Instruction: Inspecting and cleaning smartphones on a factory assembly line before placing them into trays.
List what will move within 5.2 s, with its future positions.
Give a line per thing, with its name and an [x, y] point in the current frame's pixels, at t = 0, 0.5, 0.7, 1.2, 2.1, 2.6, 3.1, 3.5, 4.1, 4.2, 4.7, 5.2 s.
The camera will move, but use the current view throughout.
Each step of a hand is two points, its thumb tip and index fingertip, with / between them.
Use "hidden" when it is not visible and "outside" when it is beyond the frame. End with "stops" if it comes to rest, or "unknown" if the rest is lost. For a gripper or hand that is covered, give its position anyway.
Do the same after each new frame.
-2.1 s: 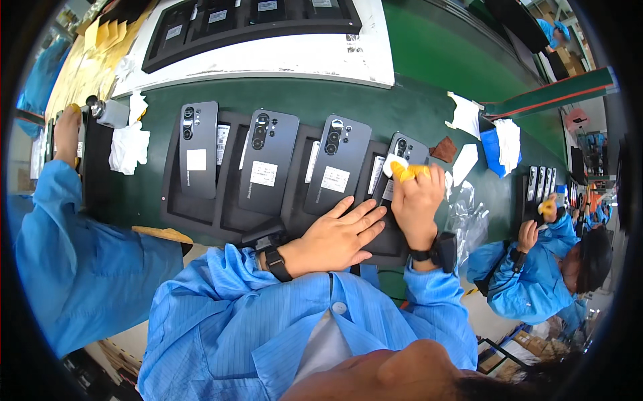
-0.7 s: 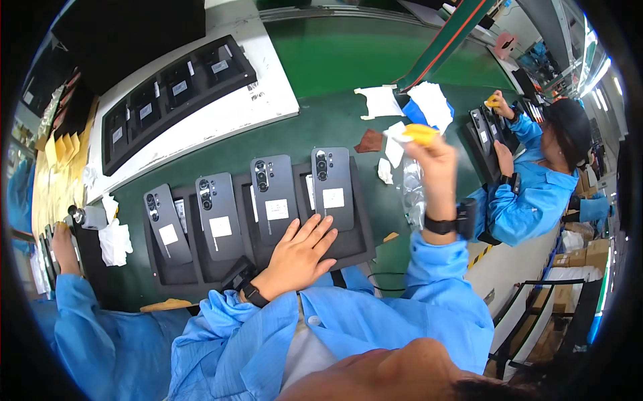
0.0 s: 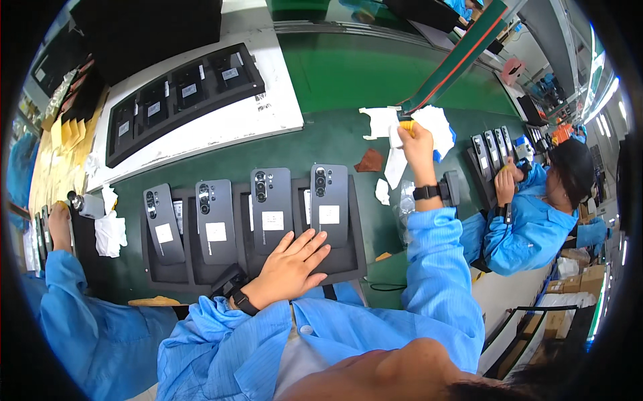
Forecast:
black foam tray with four matte blue-grey phones: [251, 231] [251, 231] [251, 231] [251, 231] [249, 226] [243, 229] [239, 236] [239, 237] [240, 236] [241, 238] [247, 241] [250, 242]
left hand: [322, 277]/[328, 247] [318, 277]/[324, 250] [312, 275]/[319, 249] [294, 275]/[297, 254] [163, 245]/[151, 239] [158, 253]/[148, 246] [154, 254]/[145, 248] [152, 254]/[144, 248] [153, 254]/[144, 248] stops
right hand: [399, 128]/[400, 128] [389, 127]/[392, 122] [391, 127]/[392, 120] [394, 197]/[391, 194] [368, 218]/[378, 220] [376, 223]/[382, 223] [373, 227]/[380, 223] [369, 228]/[379, 240] [373, 228]/[378, 227] [373, 228]/[379, 227] [376, 231]/[383, 235] [378, 230]/[385, 237]

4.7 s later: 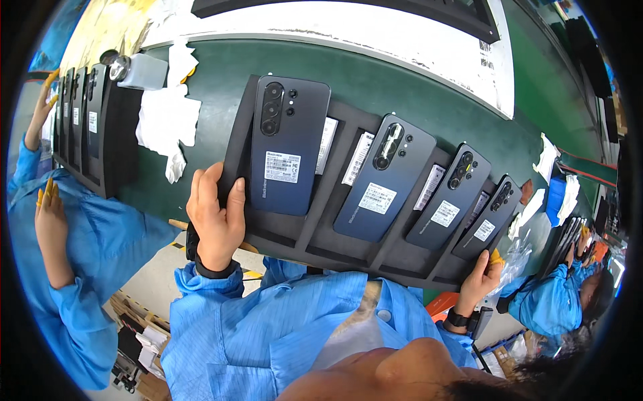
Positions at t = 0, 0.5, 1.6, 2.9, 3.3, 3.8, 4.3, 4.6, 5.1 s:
black foam tray with four matte blue-grey phones: [374, 195] [374, 195] [392, 199] [446, 135] [492, 54] [577, 109] [581, 122] stops
black foam tray with glossy phones: [352, 5] [352, 5] [352, 5] [352, 5] [352, 5] [352, 5] outside outside [407, 42]
glossy dark smartphone: outside outside outside outside outside outside outside outside [490, 112]
glossy dark smartphone: outside outside outside outside hidden hidden hidden outside [434, 51]
left hand: [238, 179]/[225, 167] [239, 178]/[226, 165] [226, 170]/[215, 159] [244, 126]/[218, 75] [306, 40]/[281, 5] [471, 8]/[462, 5] outside outside [411, 123]/[393, 92]
right hand: [486, 252]/[485, 256] [487, 251]/[484, 258] [481, 243]/[482, 253] [534, 126]/[536, 130] [518, 79]/[527, 76] [410, 150]/[409, 149] [407, 155]/[404, 156] [428, 158]/[425, 154] [500, 142]/[499, 150]

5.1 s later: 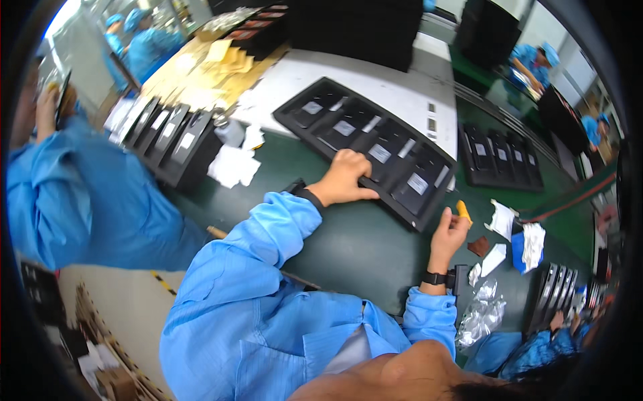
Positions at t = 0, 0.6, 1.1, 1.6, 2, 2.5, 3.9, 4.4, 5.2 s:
black foam tray with glossy phones: [367, 145] [354, 225] [360, 240] [354, 234] stops
glossy dark smartphone: [422, 180] [433, 258] [428, 270] [431, 262] stops
glossy dark smartphone: [383, 149] [393, 238] [387, 250] stops
left hand: [375, 196]/[364, 177] [381, 293]/[385, 282] [367, 298]/[372, 289] [392, 265]/[402, 230] [391, 264]/[404, 228] [333, 152]/[312, 147] [310, 146]/[292, 143] stops
right hand: [447, 209]/[450, 217] [450, 274]/[459, 263] [443, 282]/[452, 274] [409, 274]/[430, 263] [411, 275]/[429, 260] [409, 274]/[428, 259] [383, 172]/[397, 148] [383, 172]/[399, 151] [384, 170]/[401, 152]

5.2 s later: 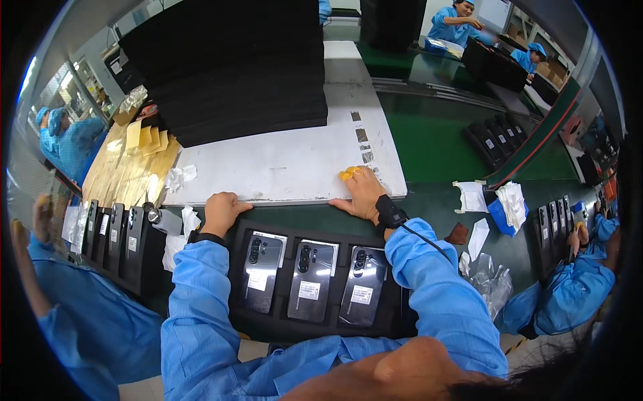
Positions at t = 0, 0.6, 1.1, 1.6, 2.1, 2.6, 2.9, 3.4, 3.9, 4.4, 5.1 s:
glossy dark smartphone: [415, 278] [415, 278] [415, 278] [415, 278] [415, 278] [419, 277] [445, 280] [404, 260] [374, 272] hidden hidden
glossy dark smartphone: [364, 286] [364, 286] [364, 286] [364, 286] [364, 286] [369, 279] [352, 277] [357, 260] [362, 267] hidden hidden
left hand: [251, 206]/[232, 208] [251, 206]/[233, 209] [259, 202]/[242, 203] [255, 200]/[247, 200] [374, 306]/[374, 278] [374, 294]/[371, 253] [357, 286]/[348, 250] [357, 270]/[350, 257] [372, 280]/[372, 246] [367, 286]/[374, 257] [372, 287]/[375, 252]
right hand: [332, 201]/[343, 176] [332, 201]/[343, 176] [339, 199]/[347, 172] [366, 203]/[372, 176] [410, 285]/[430, 262] [407, 288]/[418, 255] [438, 287]/[451, 257] [415, 263]/[422, 257] [379, 259]/[383, 253] [297, 4]/outside [370, 156]/[368, 121]

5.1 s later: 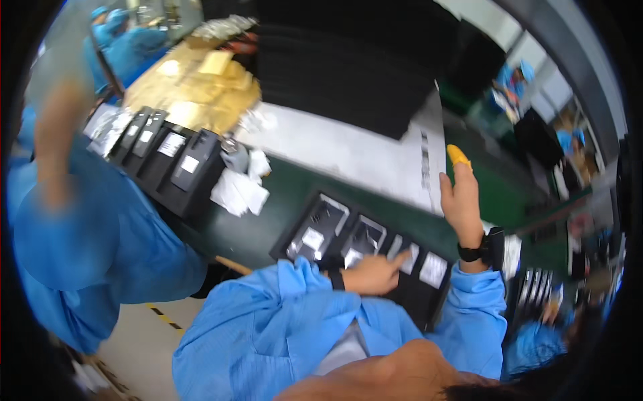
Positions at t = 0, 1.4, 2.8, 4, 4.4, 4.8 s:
left hand: [395, 276]/[408, 248] [401, 288]/[398, 256] [384, 285]/[410, 251] [375, 289]/[397, 260] [373, 288]/[395, 259] [380, 281]/[396, 254]
right hand: [443, 175]/[452, 151] [404, 278]/[406, 263] [409, 281]/[420, 265] [394, 288]/[409, 269] [398, 287]/[409, 267] [392, 286]/[407, 266]

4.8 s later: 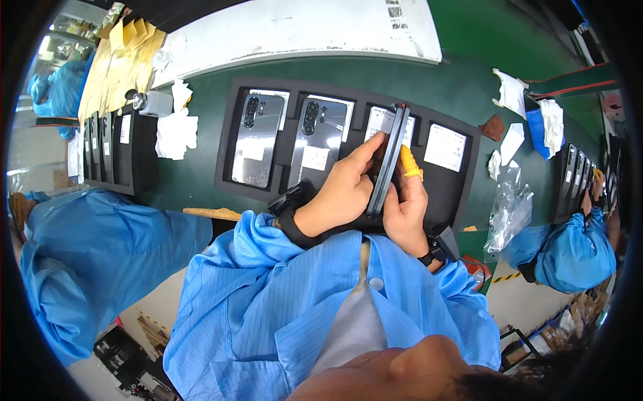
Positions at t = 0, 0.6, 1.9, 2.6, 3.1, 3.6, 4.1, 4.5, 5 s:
glossy dark smartphone: [392, 158] [417, 132] [413, 159] [402, 153] [387, 168] [398, 172] [399, 163] [402, 162] [402, 175]
glossy dark smartphone: [384, 157] [406, 131] [401, 157] [393, 149] [377, 165] [387, 170] [387, 160] [390, 159] [390, 172]
small crumpled white wipe: [494, 164] [494, 164] [494, 164] [494, 164] [496, 160] [497, 156] [384, 200] [384, 187] [383, 210]
left hand: [366, 177]/[381, 133] [372, 170]/[394, 116] [381, 203]/[393, 134] [386, 196]/[410, 114] [378, 202]/[403, 131] [384, 205]/[406, 132] [386, 201]/[404, 130] [385, 203]/[404, 133] [385, 210]/[411, 146]
right hand: [387, 182]/[402, 149] [400, 177]/[423, 137] [398, 191]/[416, 154] [399, 189]/[412, 155] [489, 164]/[496, 153] [496, 158]/[501, 152] [388, 220]/[381, 209] [398, 198]/[386, 190] [391, 232]/[380, 220]

